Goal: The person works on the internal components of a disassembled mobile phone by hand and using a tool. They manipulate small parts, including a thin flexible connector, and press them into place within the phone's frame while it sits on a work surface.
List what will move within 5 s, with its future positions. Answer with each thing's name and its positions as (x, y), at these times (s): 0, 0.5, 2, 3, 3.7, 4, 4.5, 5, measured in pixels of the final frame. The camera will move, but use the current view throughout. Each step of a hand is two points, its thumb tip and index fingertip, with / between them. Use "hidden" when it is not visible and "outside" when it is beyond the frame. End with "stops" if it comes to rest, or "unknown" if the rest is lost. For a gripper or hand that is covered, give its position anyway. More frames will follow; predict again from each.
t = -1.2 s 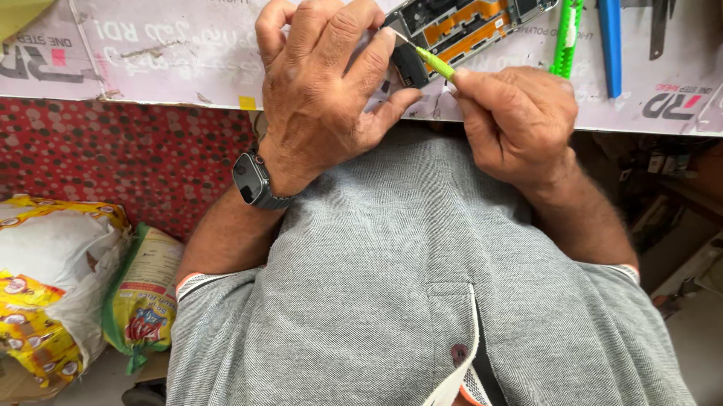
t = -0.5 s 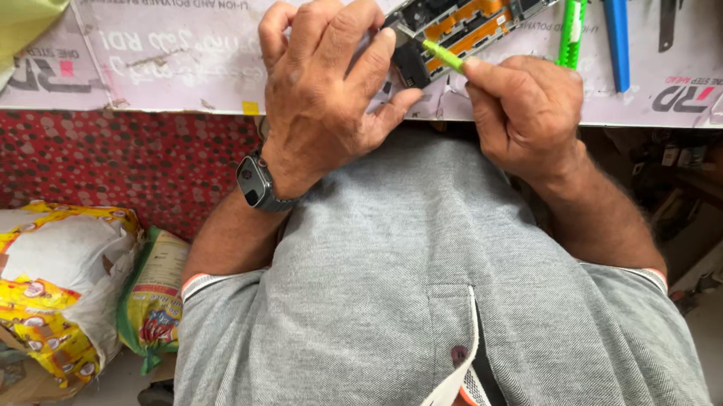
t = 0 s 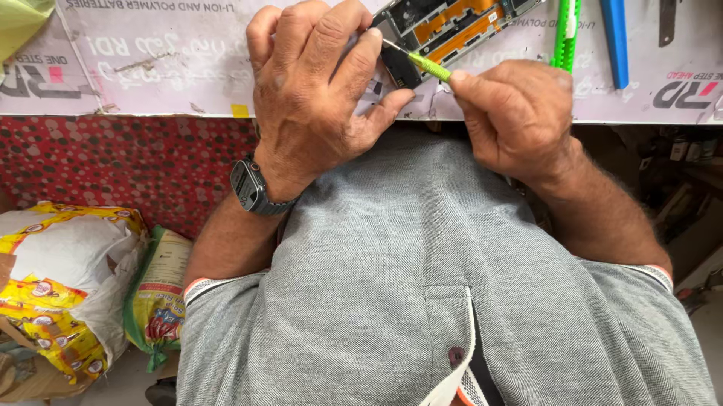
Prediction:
lime green precision screwdriver: (443, 74) (472, 61) (455, 73) (474, 83) (474, 82) (473, 83) (471, 87) (471, 89)
right hand: (453, 86)/(461, 72) (476, 81)/(491, 72) (461, 93)/(460, 88) (454, 108)/(476, 92) (454, 106)/(480, 92) (453, 106)/(479, 92) stops

